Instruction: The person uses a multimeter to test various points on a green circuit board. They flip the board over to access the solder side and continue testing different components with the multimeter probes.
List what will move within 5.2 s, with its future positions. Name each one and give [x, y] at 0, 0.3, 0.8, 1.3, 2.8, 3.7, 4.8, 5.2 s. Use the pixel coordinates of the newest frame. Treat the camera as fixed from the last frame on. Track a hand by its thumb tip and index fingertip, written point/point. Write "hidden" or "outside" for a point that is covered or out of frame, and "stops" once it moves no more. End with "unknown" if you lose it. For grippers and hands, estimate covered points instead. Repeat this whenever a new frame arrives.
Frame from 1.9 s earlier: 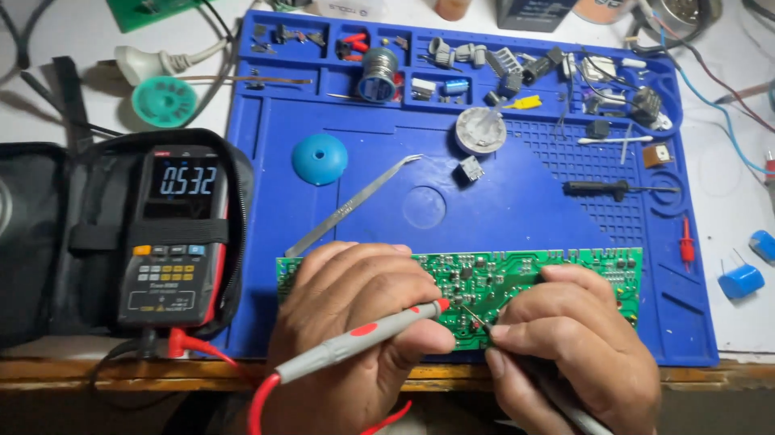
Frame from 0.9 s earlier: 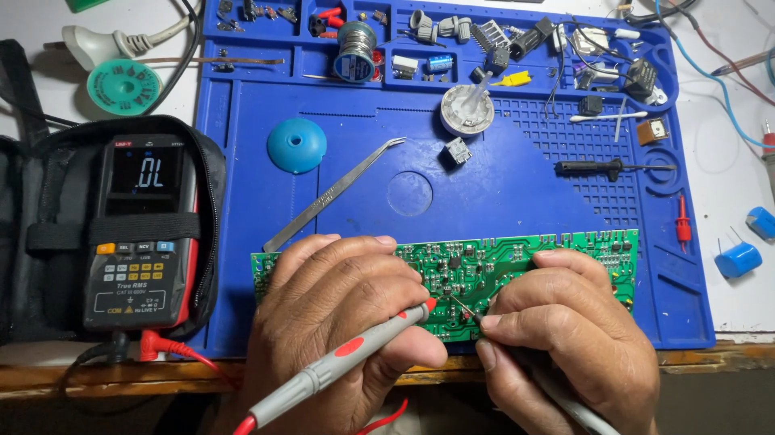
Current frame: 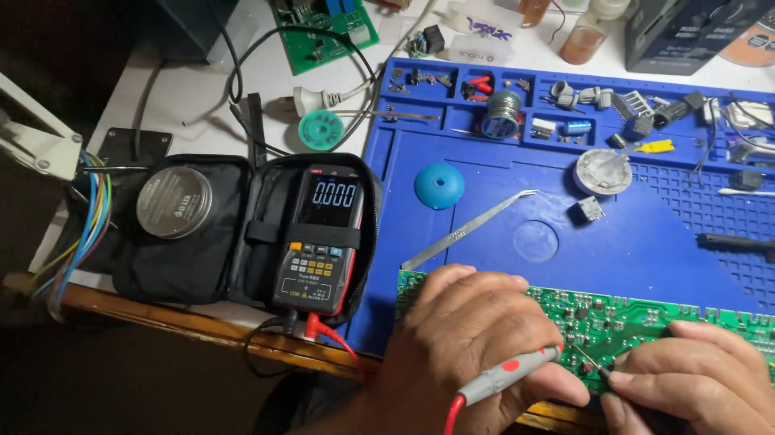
red and grey multimeter probe: [510, 372] [513, 373] [499, 372] [494, 374] [487, 336] [492, 363] [493, 373] [505, 370]
black and grey multimeter probe: [642, 408] [652, 415] outside outside [662, 427] [661, 426] stops
left hand: [586, 392]/[548, 348] [587, 395]/[551, 345] [585, 391]/[555, 350] [586, 395]/[556, 351] [583, 349]/[550, 317] [588, 385]/[554, 330] [581, 403]/[549, 336] [583, 393]/[555, 341]
right hand: [599, 380]/[616, 384] [604, 382]/[619, 387] [603, 393]/[620, 400] [603, 395]/[619, 399] [611, 386]/[629, 392] [603, 385]/[622, 390] [607, 393]/[629, 387] [608, 391]/[628, 389]

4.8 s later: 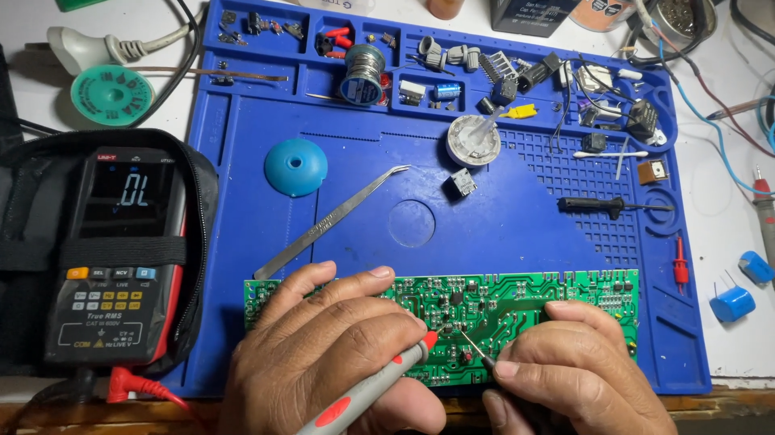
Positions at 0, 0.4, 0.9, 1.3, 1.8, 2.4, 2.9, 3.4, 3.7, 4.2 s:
red and grey multimeter probe: [349, 405] [362, 398] [342, 399] [362, 402] [367, 404] [352, 398] stops
black and grey multimeter probe: [527, 406] [525, 405] [570, 400] [565, 394] [569, 391] [578, 397] stops
left hand: [444, 425]/[416, 339] [444, 414]/[421, 344] [447, 417]/[415, 334] [451, 398]/[421, 328] [462, 420]/[422, 336] [457, 403]/[422, 330] [441, 387]/[420, 338] [448, 412]/[420, 342] stops
right hand: [481, 379]/[499, 373] [483, 377]/[499, 374] [514, 377]/[534, 358] [507, 370]/[525, 349] [513, 358]/[528, 349] [512, 355]/[525, 340] [514, 357]/[527, 339] stops

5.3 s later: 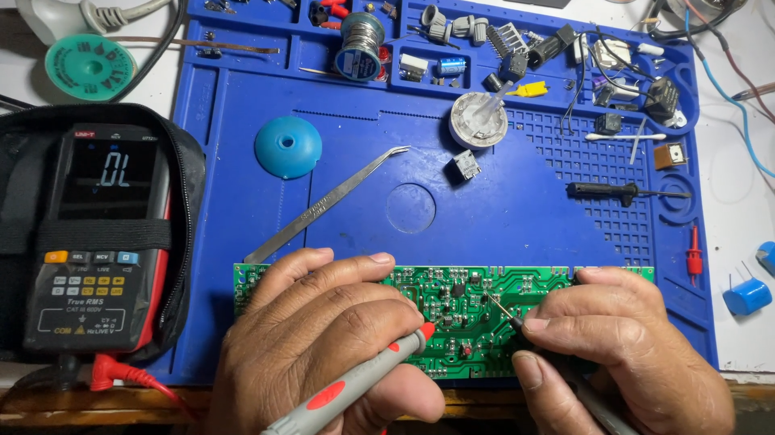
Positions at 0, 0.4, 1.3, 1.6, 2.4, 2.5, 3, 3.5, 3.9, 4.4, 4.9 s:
red and grey multimeter probe: [338, 394] [339, 396] [331, 391] [332, 388] [333, 385] [332, 385] [322, 378] [321, 370] [325, 365] [351, 369] [326, 383]
black and grey multimeter probe: [581, 390] [587, 400] [577, 408] [575, 403] [553, 400] [550, 400] [554, 400] [555, 401] [555, 403] [517, 334] [557, 401]
left hand: [445, 403]/[412, 338] [455, 400]/[414, 340] [441, 393]/[415, 337] [436, 395]/[417, 334] [440, 385]/[417, 334] [439, 388]/[413, 332] [433, 380]/[414, 315] [426, 373]/[410, 317] [433, 369]/[410, 315] [428, 396]/[402, 324] [430, 394]/[415, 320]
right hand: [519, 349]/[533, 335] [523, 368]/[541, 351] [499, 358]/[516, 357] [496, 353]/[516, 355] [482, 358]/[502, 357] [480, 360]/[502, 357] [485, 362]/[501, 359] [483, 357]/[503, 360] [487, 357]/[502, 360] [527, 348]/[509, 324] [486, 365]/[505, 364]

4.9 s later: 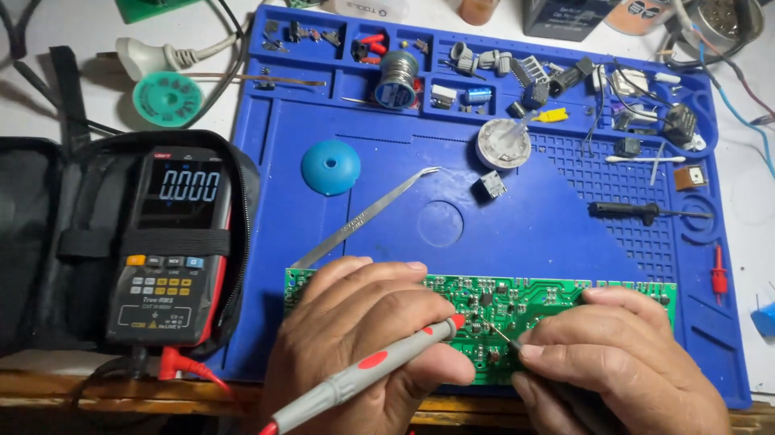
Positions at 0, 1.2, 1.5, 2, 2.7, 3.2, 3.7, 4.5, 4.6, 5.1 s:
red and grey multimeter probe: [372, 367] [350, 372] [341, 360] [433, 394] [512, 406] [606, 409] [594, 400] [594, 397] [598, 397] [622, 390]
black and grey multimeter probe: [579, 401] [579, 405] outside outside outside outside outside [746, 434] [746, 434] outside
long green circuit board: [480, 330] [480, 330] [479, 326] [487, 330] [495, 335] [496, 329] stops
left hand: [466, 374]/[447, 318] [439, 352]/[434, 321] [435, 347]/[433, 304] [473, 421]/[475, 334] [545, 433]/[532, 361] outside/[645, 348] [668, 423]/[631, 341] [661, 421]/[631, 348] [667, 421]/[630, 346] [712, 410]/[654, 325]
right hand: [509, 367]/[528, 366] [511, 368]/[529, 366] [728, 423]/[774, 400] [704, 413]/[720, 390] [687, 412]/[703, 390] [689, 416]/[704, 391] [682, 410]/[704, 380] [679, 397]/[695, 370] [680, 397]/[693, 370] [705, 370]/[701, 338]

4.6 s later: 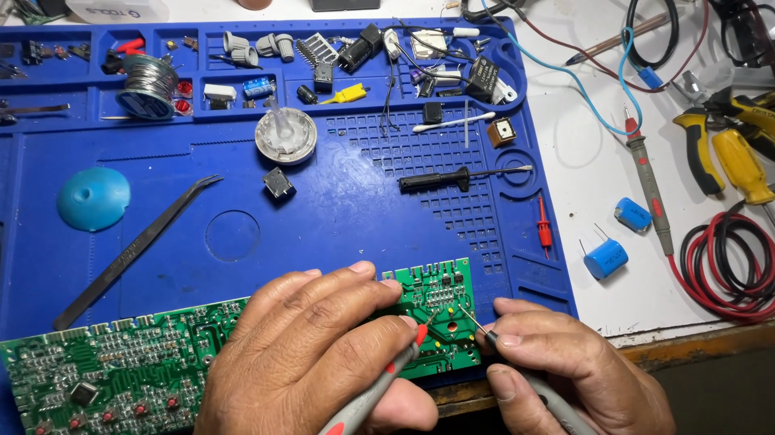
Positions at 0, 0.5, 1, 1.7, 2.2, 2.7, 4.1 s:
red and grey multimeter probe: [362, 404] [354, 398] [337, 363] [339, 369] [342, 372] [347, 375] [384, 348]
black and grey multimeter probe: [552, 400] [570, 372] [577, 353] [580, 353] [582, 354] [586, 354] [511, 274]
left hand: [433, 414]/[408, 336] [435, 403]/[413, 312] [420, 358]/[415, 287] [425, 360]/[413, 291] [432, 359]/[414, 294] [439, 361]/[419, 297] [415, 350]/[406, 296]
right hand: [499, 371]/[505, 340] [497, 343]/[492, 309] [496, 322]/[492, 293] [500, 323]/[492, 295] [498, 323]/[492, 296] [493, 316]/[487, 294] [507, 289]/[499, 265]

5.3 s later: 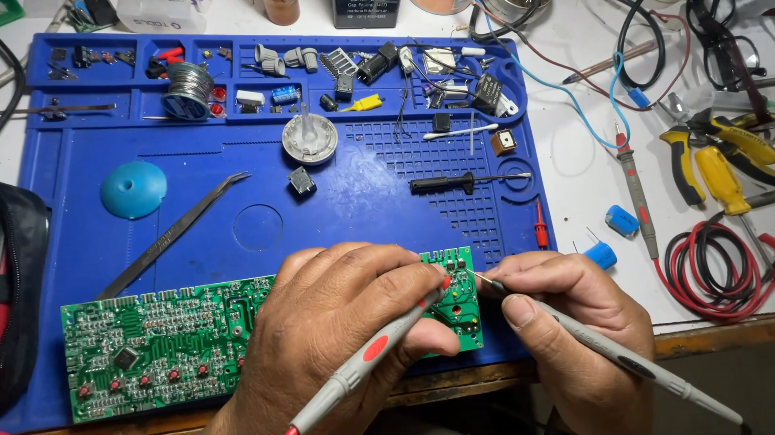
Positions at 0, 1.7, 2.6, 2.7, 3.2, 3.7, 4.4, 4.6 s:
red and grey multimeter probe: [373, 350] [412, 335] [118, 341] [133, 343] [133, 350] [163, 364] [368, 364] [373, 371]
black and grey multimeter probe: [599, 344] [530, 269] [582, 339] [581, 341] [581, 342] [576, 351] [543, 393] [540, 392]
left hand: [454, 344]/[439, 283] [428, 324]/[436, 284] [171, 329]/[162, 252] [184, 339]/[174, 261] [178, 344]/[174, 275] [226, 374]/[227, 281] [443, 374]/[445, 322] [445, 369]/[444, 324]
right hand: [513, 307]/[506, 286] [514, 280]/[505, 265] [517, 307]/[508, 276] [514, 308]/[506, 276] [514, 311]/[509, 281] [517, 321]/[517, 288] [504, 399]/[510, 361] [502, 396]/[507, 361]

